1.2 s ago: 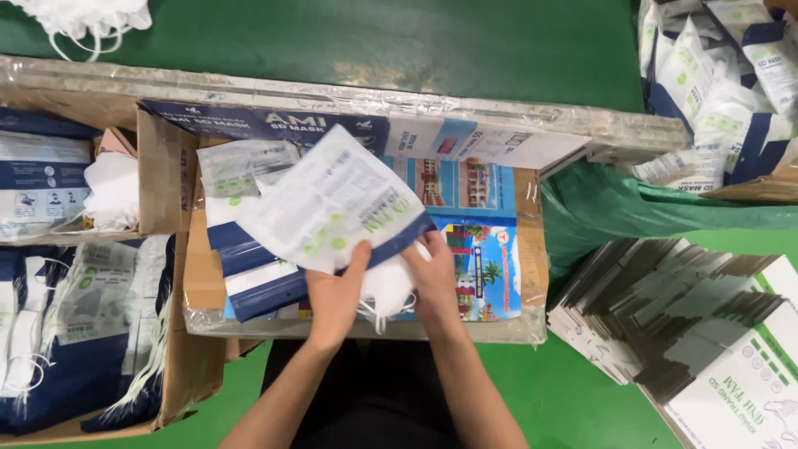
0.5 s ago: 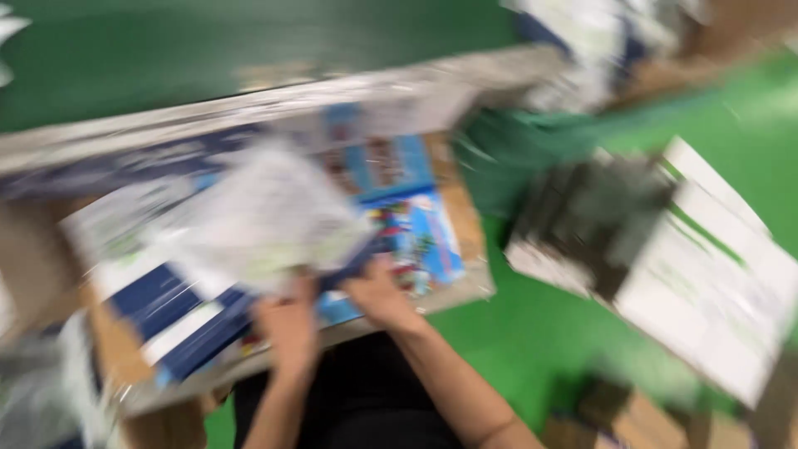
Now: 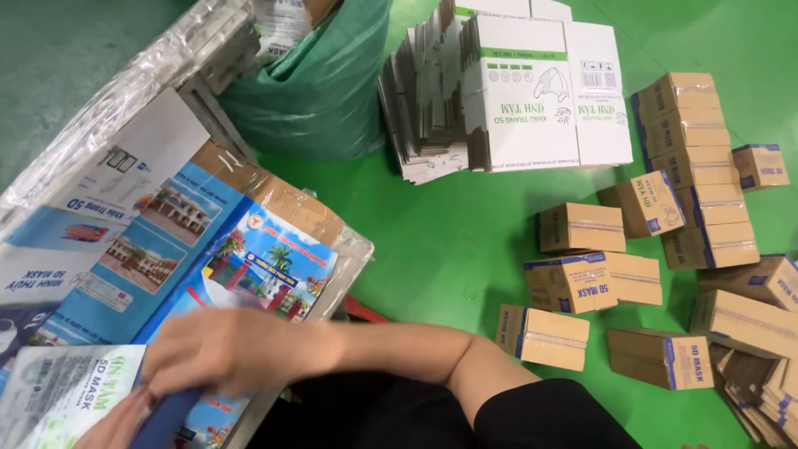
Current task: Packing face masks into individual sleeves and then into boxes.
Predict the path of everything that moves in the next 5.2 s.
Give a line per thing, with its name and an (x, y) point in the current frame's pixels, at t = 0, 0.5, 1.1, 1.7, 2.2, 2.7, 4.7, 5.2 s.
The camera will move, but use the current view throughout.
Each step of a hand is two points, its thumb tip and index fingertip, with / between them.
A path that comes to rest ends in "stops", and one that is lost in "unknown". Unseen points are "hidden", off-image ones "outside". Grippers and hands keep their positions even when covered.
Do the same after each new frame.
white and navy mask sleeve: (106, 402) (192, 397) hidden hidden hidden hidden hidden hidden
stack of white face masks: hidden hidden outside outside (184, 443) outside hidden hidden
white and navy mask sleeve: hidden hidden (69, 443) (69, 443) (69, 443) (69, 443) (68, 387) (217, 418)
right hand: (188, 368)/(160, 368) (191, 358)/(184, 332) (200, 236)/(177, 220) (204, 291)/(166, 272) (238, 346)/(191, 287) (238, 298)/(223, 278) (193, 356)/(158, 355) (219, 400)/(182, 403)

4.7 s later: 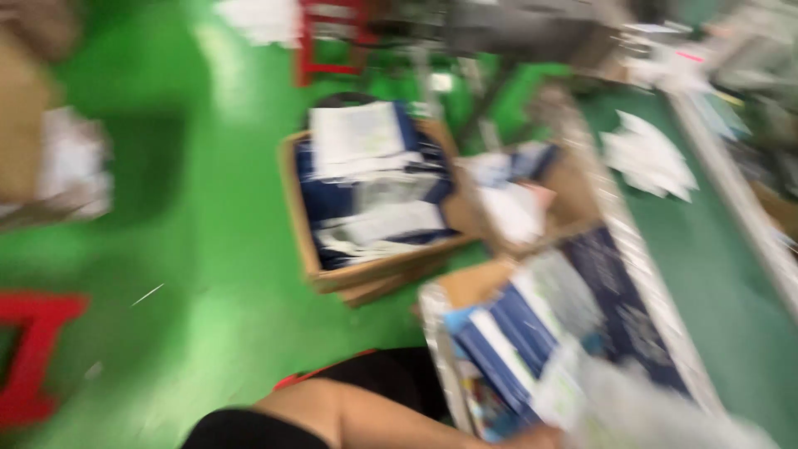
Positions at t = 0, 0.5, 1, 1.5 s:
white and navy mask sleeve: (648, 409) outside outside outside
stack of white face masks: (650, 157) (650, 157) (650, 157) (601, 137)
left hand: (621, 414)/(620, 387) outside (578, 438)/(580, 434) (615, 195)/(660, 137)
right hand: (579, 435)/(588, 412) outside outside outside

